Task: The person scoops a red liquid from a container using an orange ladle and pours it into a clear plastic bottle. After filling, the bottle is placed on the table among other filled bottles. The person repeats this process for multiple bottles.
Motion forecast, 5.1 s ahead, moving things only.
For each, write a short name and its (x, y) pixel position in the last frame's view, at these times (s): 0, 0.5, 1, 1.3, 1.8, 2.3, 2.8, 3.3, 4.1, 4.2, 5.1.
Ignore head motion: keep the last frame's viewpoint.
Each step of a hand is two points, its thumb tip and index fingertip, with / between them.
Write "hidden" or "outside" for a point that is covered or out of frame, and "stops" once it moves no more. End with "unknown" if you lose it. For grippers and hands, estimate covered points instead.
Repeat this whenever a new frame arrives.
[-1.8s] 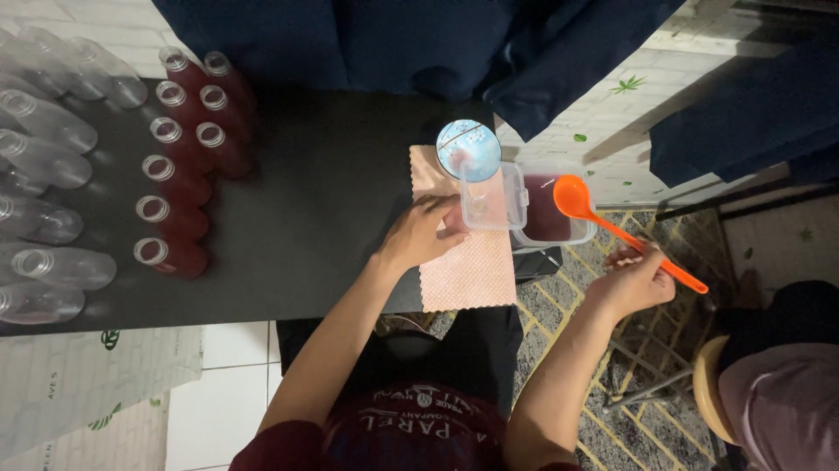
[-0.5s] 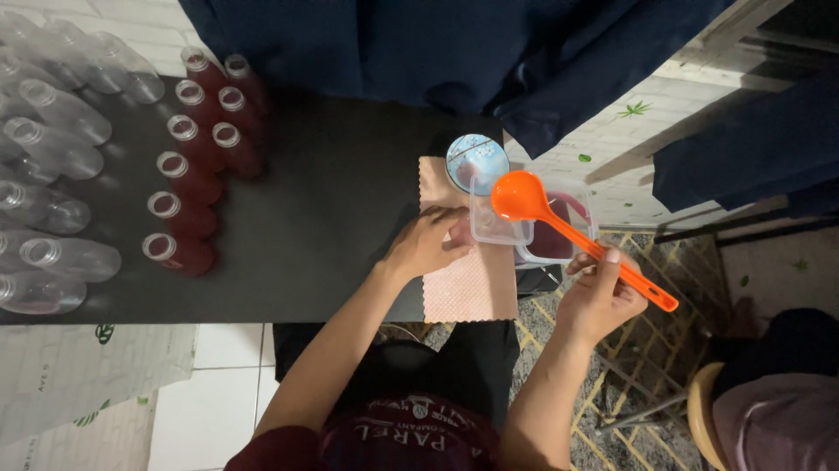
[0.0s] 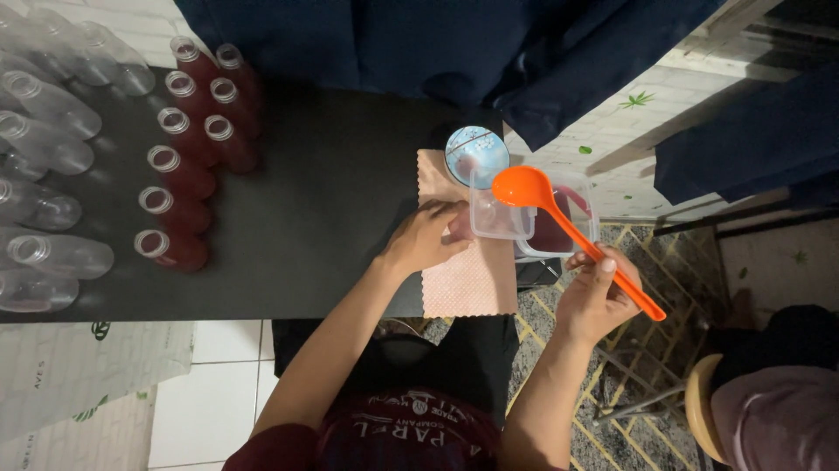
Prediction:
orange ladle: (566, 226) (646, 209) (573, 202) (559, 209) (566, 210) (558, 214) (566, 203) (553, 209) (566, 231) (570, 232) (614, 219)
right hand: (608, 258)/(602, 248) (703, 232)/(680, 237) (589, 203)/(585, 204) (559, 204)/(559, 210) (555, 208)/(559, 212) (548, 218)/(552, 224) (564, 202)/(564, 211) (556, 207)/(552, 211) (586, 238)/(579, 240) (595, 241)/(585, 243) (657, 244)/(646, 241)

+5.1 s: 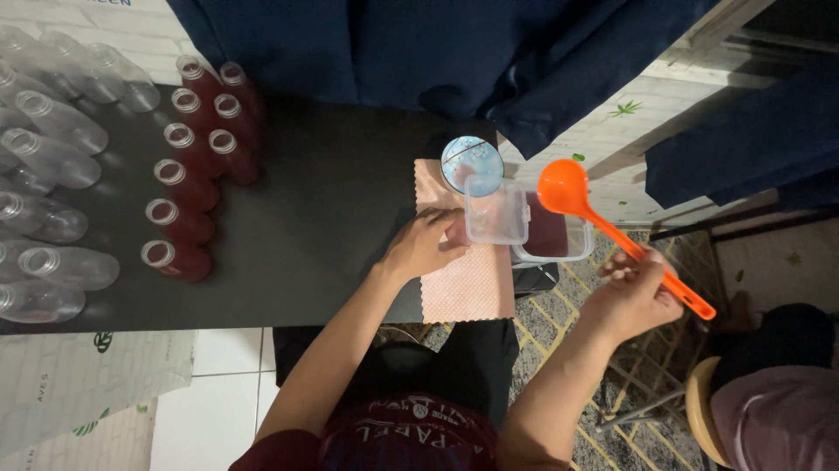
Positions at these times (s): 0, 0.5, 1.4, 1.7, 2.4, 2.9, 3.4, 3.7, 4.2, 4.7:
orange ladle: (607, 229) (566, 224) (598, 223) (607, 219) (550, 219) (567, 217) (554, 215) stops
right hand: (651, 253)/(639, 250) (616, 247)/(603, 241) (642, 251)/(629, 249) (638, 228)/(626, 234) (548, 216)/(547, 225) (557, 218)/(557, 221) (546, 219)/(551, 224) (550, 217)/(554, 226) (562, 211)/(555, 219) (576, 214)/(563, 230)

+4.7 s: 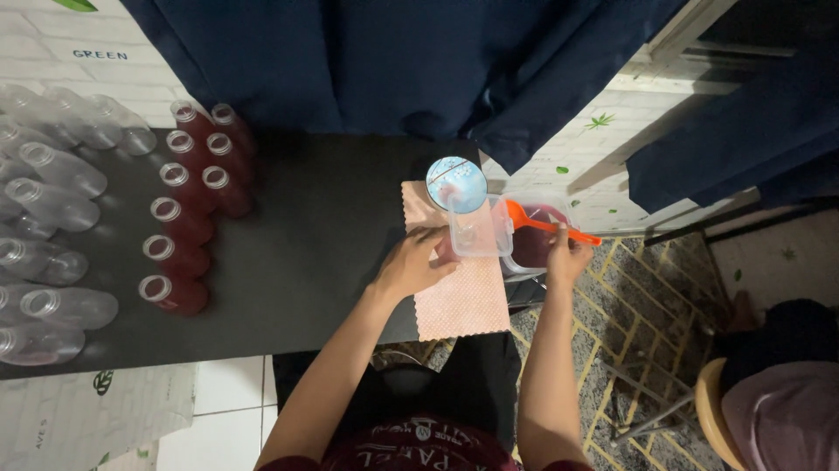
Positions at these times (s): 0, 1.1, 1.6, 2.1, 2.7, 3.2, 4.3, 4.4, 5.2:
orange ladle: (543, 226) (567, 249) (602, 233) (552, 227) (538, 232) (537, 231) (566, 226) (555, 220) (543, 220)
right hand: (559, 226)/(548, 242) (594, 261)/(584, 266) (637, 247)/(629, 250) (590, 238)/(578, 240) (576, 243)/(565, 242) (579, 248)/(567, 243) (584, 227)/(581, 229) (573, 223)/(569, 228) (535, 227)/(538, 232)

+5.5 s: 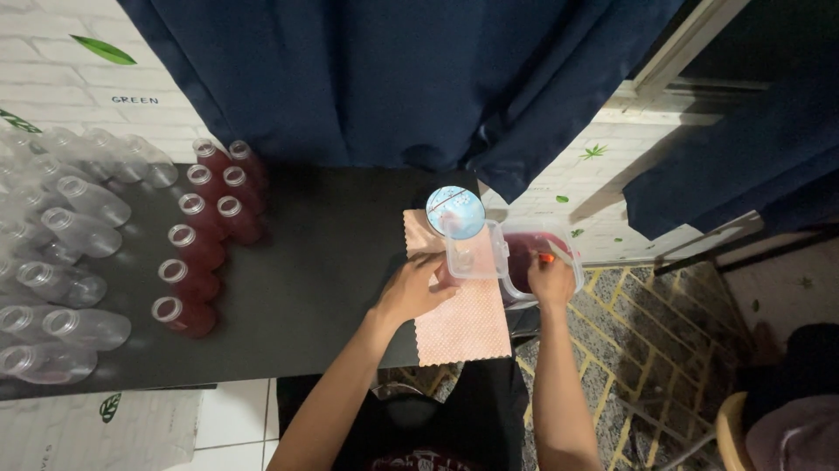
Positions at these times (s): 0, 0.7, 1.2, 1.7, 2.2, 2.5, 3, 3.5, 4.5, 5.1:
orange ladle: (545, 259) (543, 256) (537, 256) (539, 257) (543, 266) (548, 272) (551, 274) (589, 276) (547, 269) (552, 269)
right hand: (534, 259)/(539, 266) (534, 264)/(540, 274) (539, 256)/(540, 262) (551, 257)/(545, 260) (553, 268)/(546, 275) (562, 272)/(545, 286) (574, 278)/(558, 282) (621, 289)/(615, 295) (591, 281)/(584, 284) (597, 288)/(589, 289)

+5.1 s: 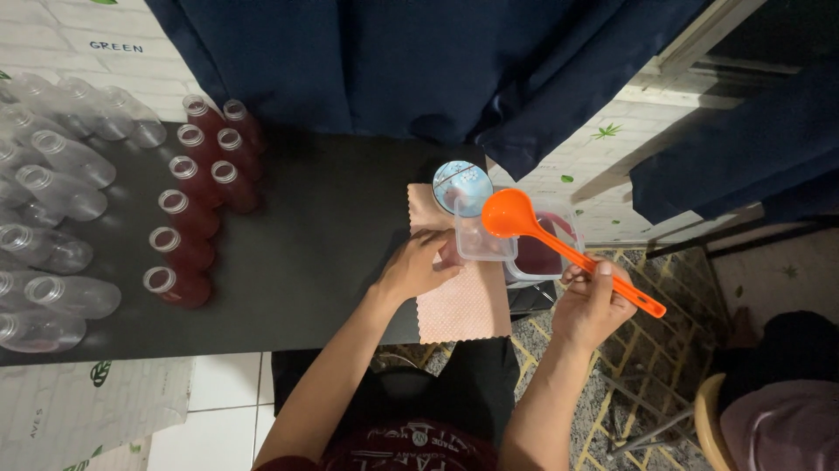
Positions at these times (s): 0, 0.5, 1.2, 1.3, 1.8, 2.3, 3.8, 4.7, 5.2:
orange ladle: (558, 246) (556, 243) (583, 249) (576, 246) (546, 234) (554, 236) (543, 235) (551, 237) (558, 248)
right hand: (604, 267)/(595, 268) (601, 266)/(591, 261) (608, 253)/(599, 260) (599, 247)/(588, 254) (549, 234)/(549, 237) (537, 243)/(542, 252) (549, 236)/(548, 244) (566, 238)/(555, 244) (584, 254)/(573, 256)

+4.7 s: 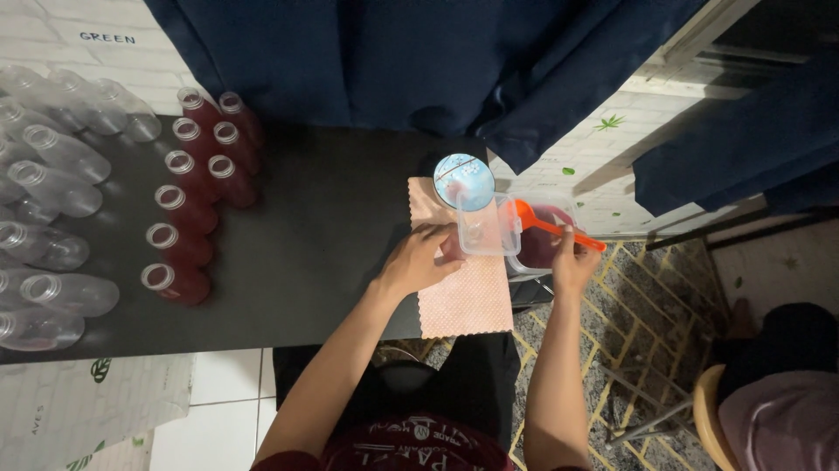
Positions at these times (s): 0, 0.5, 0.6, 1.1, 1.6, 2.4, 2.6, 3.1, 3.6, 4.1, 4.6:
orange ladle: (551, 229) (558, 239) (562, 243) (610, 255) (595, 252) (558, 244) (559, 241) (603, 238) (559, 225) (542, 235) (556, 233)
right hand: (566, 230)/(555, 236) (584, 246)/(574, 248) (588, 250)/(580, 253) (640, 271)/(635, 276) (636, 272)/(627, 273) (603, 270)/(593, 263) (603, 271)/(594, 261) (638, 258)/(625, 257) (570, 231)/(566, 230) (532, 238)/(537, 244) (545, 230)/(548, 233)

